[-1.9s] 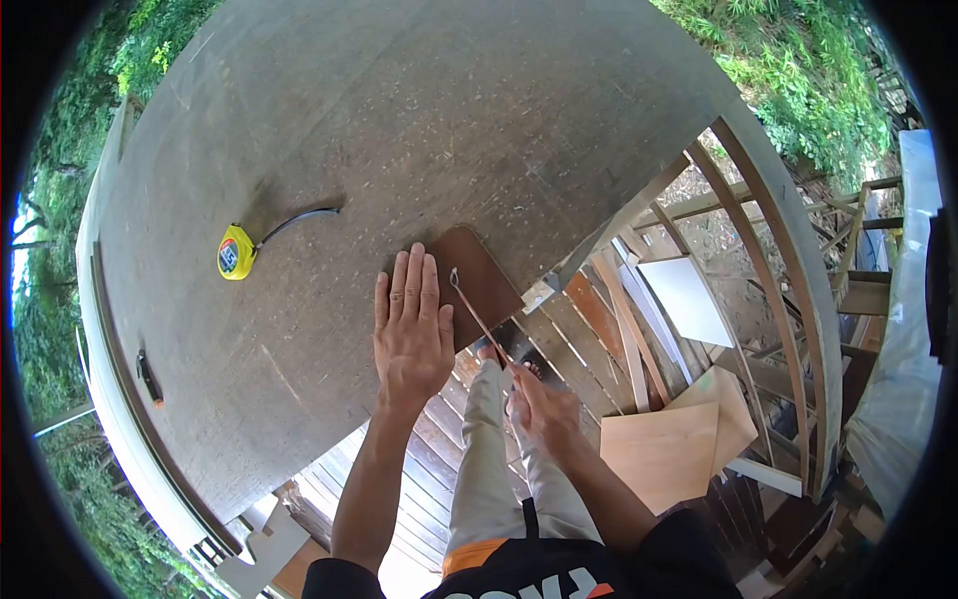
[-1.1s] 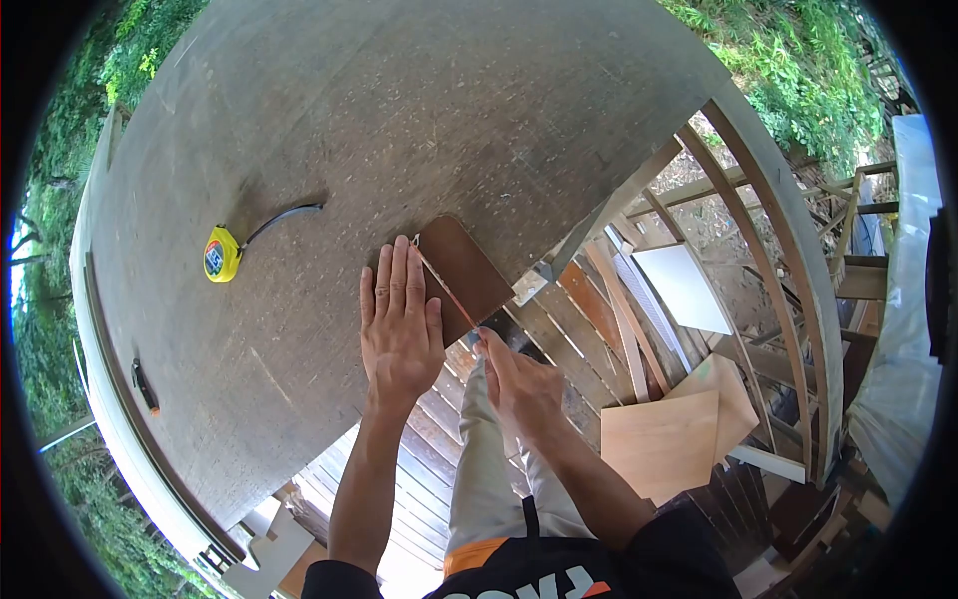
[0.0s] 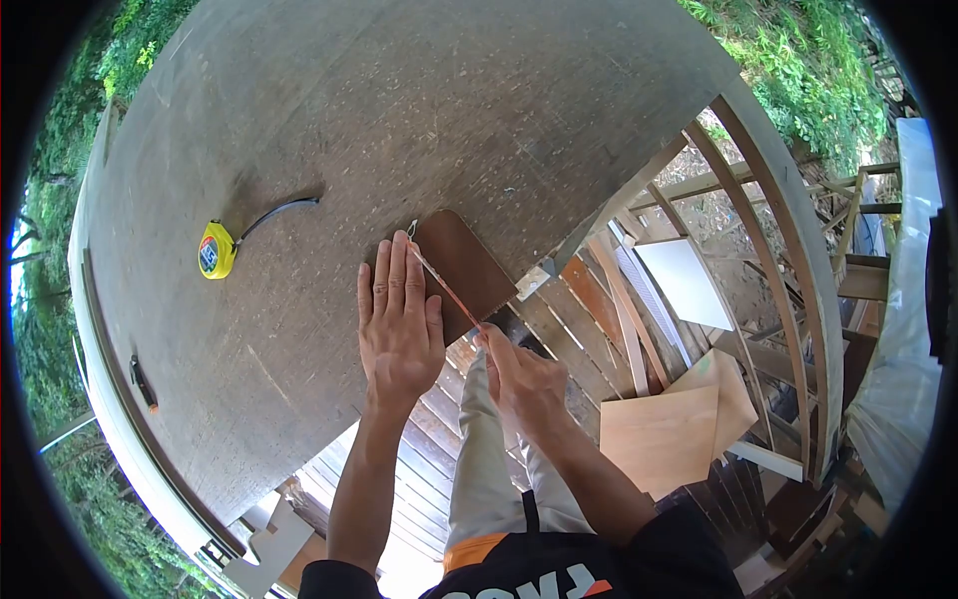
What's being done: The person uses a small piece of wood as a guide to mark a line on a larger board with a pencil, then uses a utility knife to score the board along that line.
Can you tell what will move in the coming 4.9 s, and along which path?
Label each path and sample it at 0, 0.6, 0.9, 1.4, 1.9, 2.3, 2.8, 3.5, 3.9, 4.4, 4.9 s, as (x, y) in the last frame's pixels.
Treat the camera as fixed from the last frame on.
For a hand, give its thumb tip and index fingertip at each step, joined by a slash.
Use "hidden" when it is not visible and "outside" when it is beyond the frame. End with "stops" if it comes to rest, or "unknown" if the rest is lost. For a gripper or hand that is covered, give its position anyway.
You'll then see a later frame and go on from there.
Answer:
orange hand saw: (467, 311) (504, 369) (472, 324) (469, 316) (478, 328) (484, 354) (466, 316) (464, 315) (466, 320) (483, 354) (462, 316)
right hand: (484, 349)/(487, 328) (523, 409)/(522, 385) (490, 367)/(489, 340) (486, 358)/(488, 332) (499, 372)/(499, 349) (505, 392)/(504, 369) (481, 355)/(481, 327) (481, 351)/(483, 330) (486, 354)/(486, 334) (503, 392)/(502, 371) (483, 359)/(482, 334)

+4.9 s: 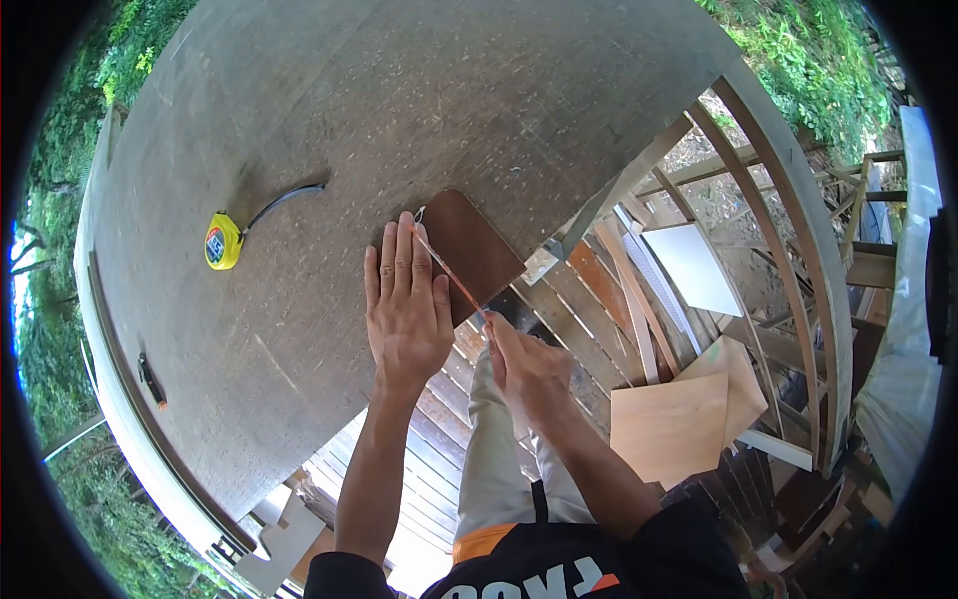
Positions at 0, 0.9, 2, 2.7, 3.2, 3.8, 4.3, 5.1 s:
orange hand saw: (470, 298) (495, 331) (527, 367) (573, 254) (608, 239) (523, 293) (475, 290) (472, 297)
right hand: (492, 341)/(491, 315) (517, 376)/(517, 356) (544, 406)/(543, 387) (560, 293)/(559, 271) (601, 265)/(576, 260) (524, 339)/(519, 317) (498, 336)/(487, 318) (492, 337)/(486, 308)

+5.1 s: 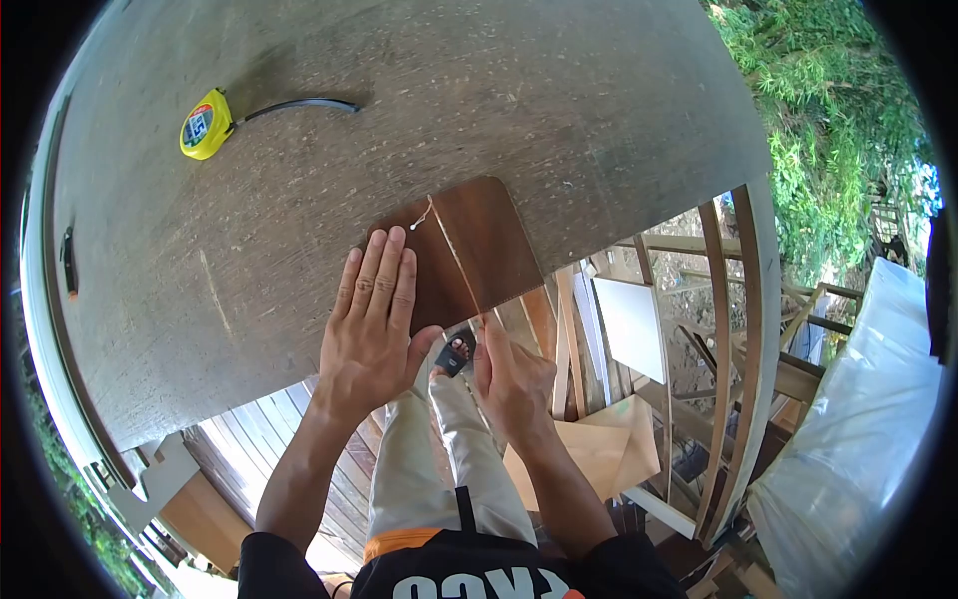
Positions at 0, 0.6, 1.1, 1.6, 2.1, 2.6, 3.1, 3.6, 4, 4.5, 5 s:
orange hand saw: (472, 292) (467, 295) (467, 298) (497, 358) (472, 300) (482, 338) (463, 299) (462, 299) (479, 343) (459, 301) (461, 302)
left hand: (443, 328)/(405, 251) (465, 324)/(406, 243) unknown
right hand: (477, 340)/(485, 309) (475, 340)/(478, 319) (475, 338)/(479, 321) (500, 396)/(504, 373) (479, 345)/(486, 322) (488, 380)/(492, 358) (472, 345)/(482, 322) (471, 344)/(478, 323) (495, 389)/(496, 366) (468, 348)/(477, 328) (475, 352)/(482, 326)

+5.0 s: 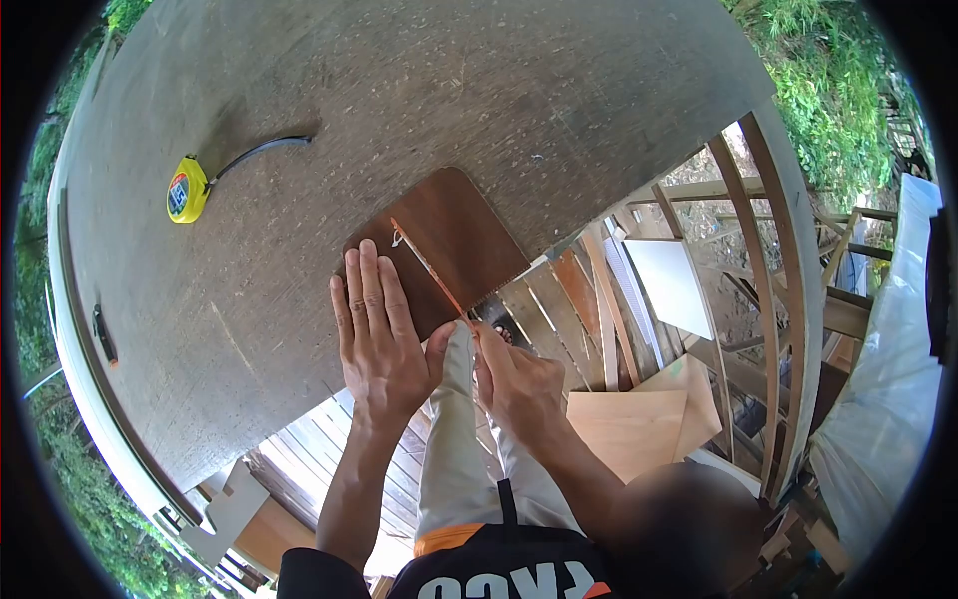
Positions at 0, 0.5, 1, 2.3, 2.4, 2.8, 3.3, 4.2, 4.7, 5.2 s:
orange hand saw: (455, 302) (451, 300) (463, 314) (504, 363) (550, 389) (679, 415) (683, 427) (642, 455) (652, 414) (655, 328)
right hand: (479, 351)/(480, 324) (474, 345)/(476, 324) (486, 358)/(485, 336) (525, 402)/(521, 384) (564, 422)/(561, 408) (666, 442)/(659, 427) (671, 447)/(663, 430) (698, 487)/(713, 475) (689, 453)/(707, 442) (653, 339)/(644, 314)

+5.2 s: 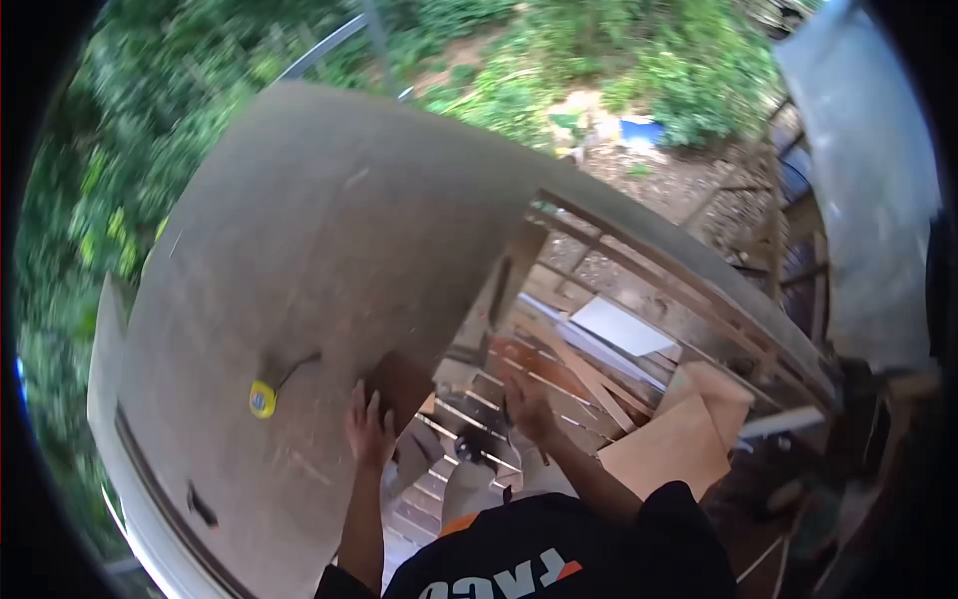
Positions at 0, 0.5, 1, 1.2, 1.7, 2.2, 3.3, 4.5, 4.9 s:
orange hand saw: (509, 374) (426, 395) (423, 393) (417, 400) (414, 406) (413, 405) (439, 422) (415, 406) (422, 412)
left hand: (389, 414)/(374, 392) (400, 420)/(374, 391) (407, 421)/(369, 387) stops
right hand: (507, 381)/(502, 371) (439, 420)/(435, 411) (439, 416)/(428, 402) (435, 418)/(422, 405) (434, 424)/(423, 409) (434, 426)/(424, 411) (459, 443)/(452, 429) (433, 425)/(424, 412) (441, 431)/(433, 417)

